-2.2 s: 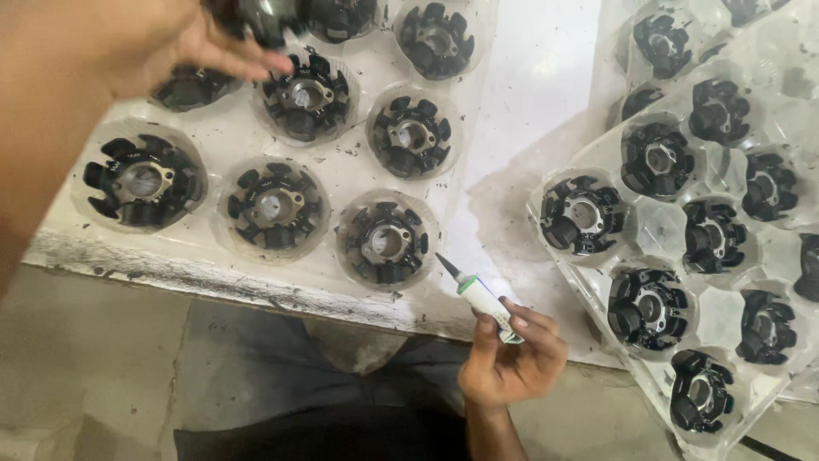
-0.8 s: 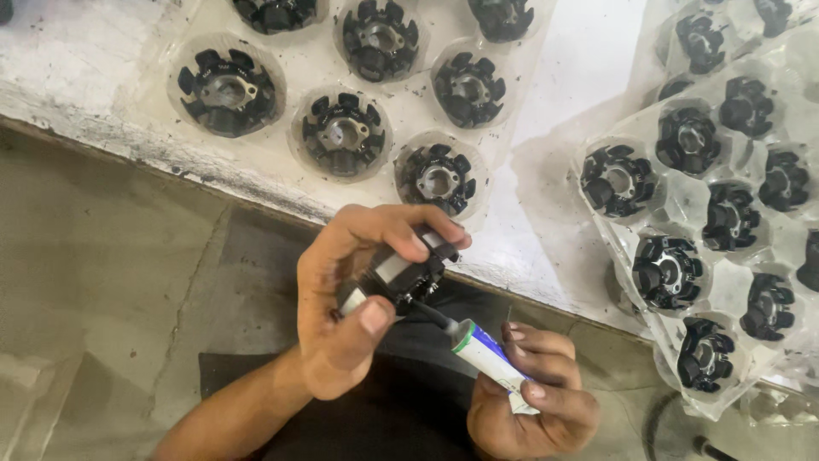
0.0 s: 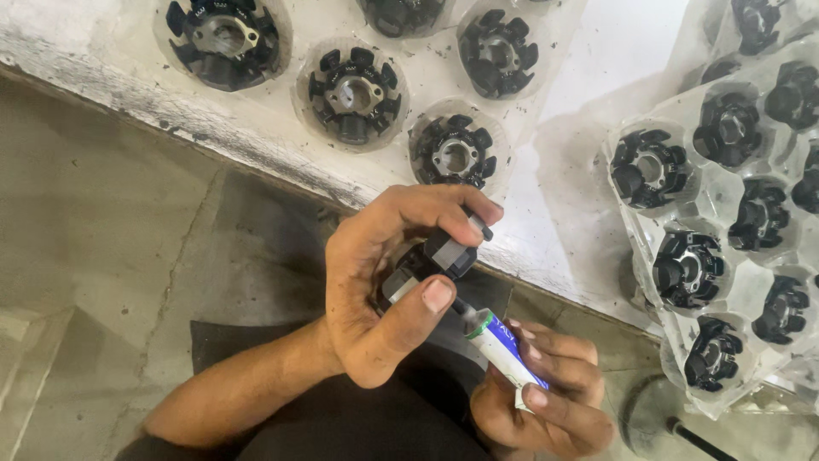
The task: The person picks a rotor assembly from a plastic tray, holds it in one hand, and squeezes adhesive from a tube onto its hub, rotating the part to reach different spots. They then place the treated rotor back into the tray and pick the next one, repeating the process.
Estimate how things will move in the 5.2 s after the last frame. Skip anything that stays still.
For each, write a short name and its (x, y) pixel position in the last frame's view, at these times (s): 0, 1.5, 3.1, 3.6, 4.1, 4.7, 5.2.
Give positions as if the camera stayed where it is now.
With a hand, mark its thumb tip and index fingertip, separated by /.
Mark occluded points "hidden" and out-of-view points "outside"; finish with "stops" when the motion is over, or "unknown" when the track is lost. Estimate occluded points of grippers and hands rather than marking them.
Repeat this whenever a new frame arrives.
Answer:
white and blue adhesive tube: (502, 350) (518, 339) (533, 250) (493, 263) (505, 268) (485, 295) (475, 379)
black rotor with metal hub: hidden hidden hidden hidden hidden (377, 201) (379, 317)
left hand: (441, 287)/(460, 228) (379, 216)/(435, 198) unknown
right hand: (494, 350)/(546, 382) (526, 342)/(568, 377) (530, 252)/(555, 268) (512, 269)/(531, 267) (519, 284)/(535, 274) (486, 310)/(522, 319) (478, 390)/(528, 411)

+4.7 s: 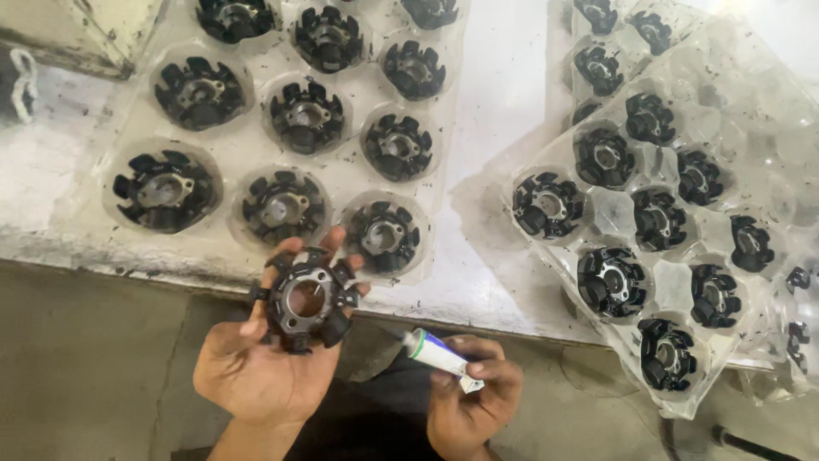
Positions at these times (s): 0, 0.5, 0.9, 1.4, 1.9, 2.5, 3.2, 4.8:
white and blue adhesive tube: (438, 355) (437, 442) (423, 446) (419, 439) (423, 439) (431, 419) (441, 412) (449, 327)
black rotor with metal hub: (306, 300) (304, 406) (300, 392) (298, 370) (301, 373) (323, 354) (335, 346) hidden
left hand: (247, 316)/(302, 248) (292, 436)/(328, 364) (294, 419)/(323, 355) (290, 387)/(321, 337) (259, 367)/(309, 324) (262, 332)/(323, 305) (278, 319)/(338, 300) unknown
right hand: (441, 370)/(476, 369) (441, 452)/outside (422, 442)/outside (417, 431)/outside (421, 436)/outside (434, 423)/(482, 449) (438, 418)/(491, 436) (466, 330)/(486, 325)

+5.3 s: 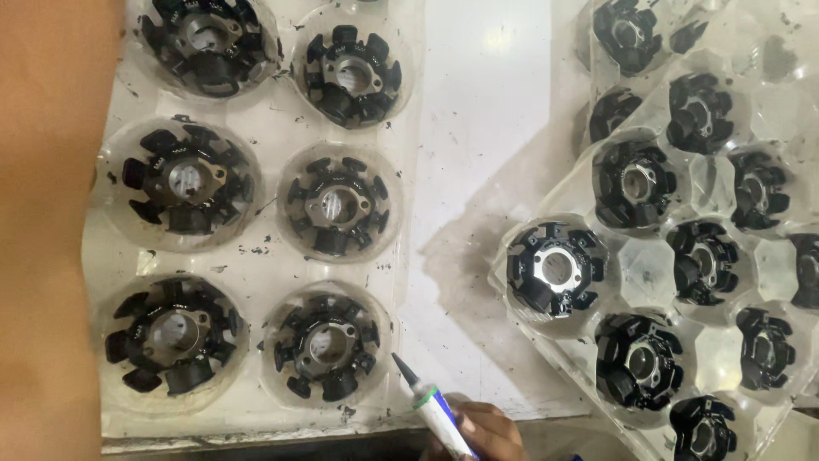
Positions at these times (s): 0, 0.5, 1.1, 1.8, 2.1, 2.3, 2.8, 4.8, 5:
white and blue adhesive tube: (442, 420) (477, 437) outside outside outside outside outside (469, 418) (449, 404)
black rotor with metal hub: hidden (185, 226) outside outside outside outside outside hidden hidden
right hand: (447, 432)/(466, 417) (483, 448)/outside outside outside outside outside outside (469, 429)/(503, 440) (460, 408)/(489, 410)

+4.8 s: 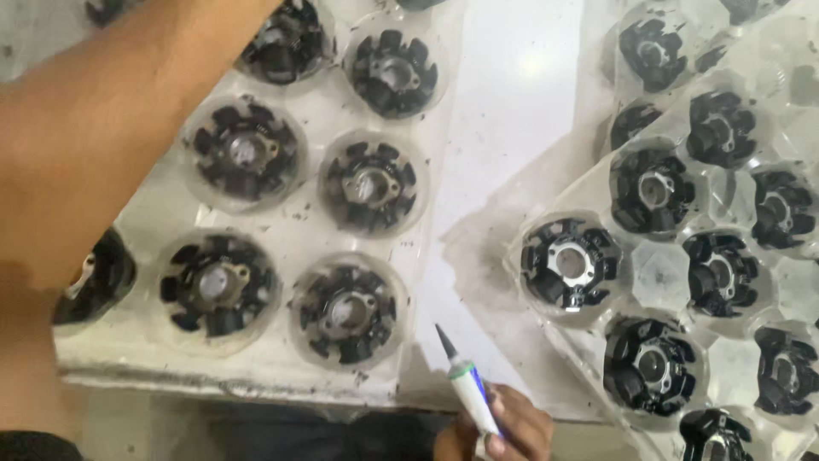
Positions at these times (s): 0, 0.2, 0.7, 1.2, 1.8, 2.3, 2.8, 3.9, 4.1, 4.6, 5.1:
white and blue adhesive tube: (473, 397) (456, 390) (434, 398) (450, 398) outside outside outside outside outside outside outside
right hand: (473, 407)/(506, 421) (466, 396)/(495, 400) (446, 411)/(472, 409) (451, 407)/(472, 412) outside outside outside outside outside outside outside

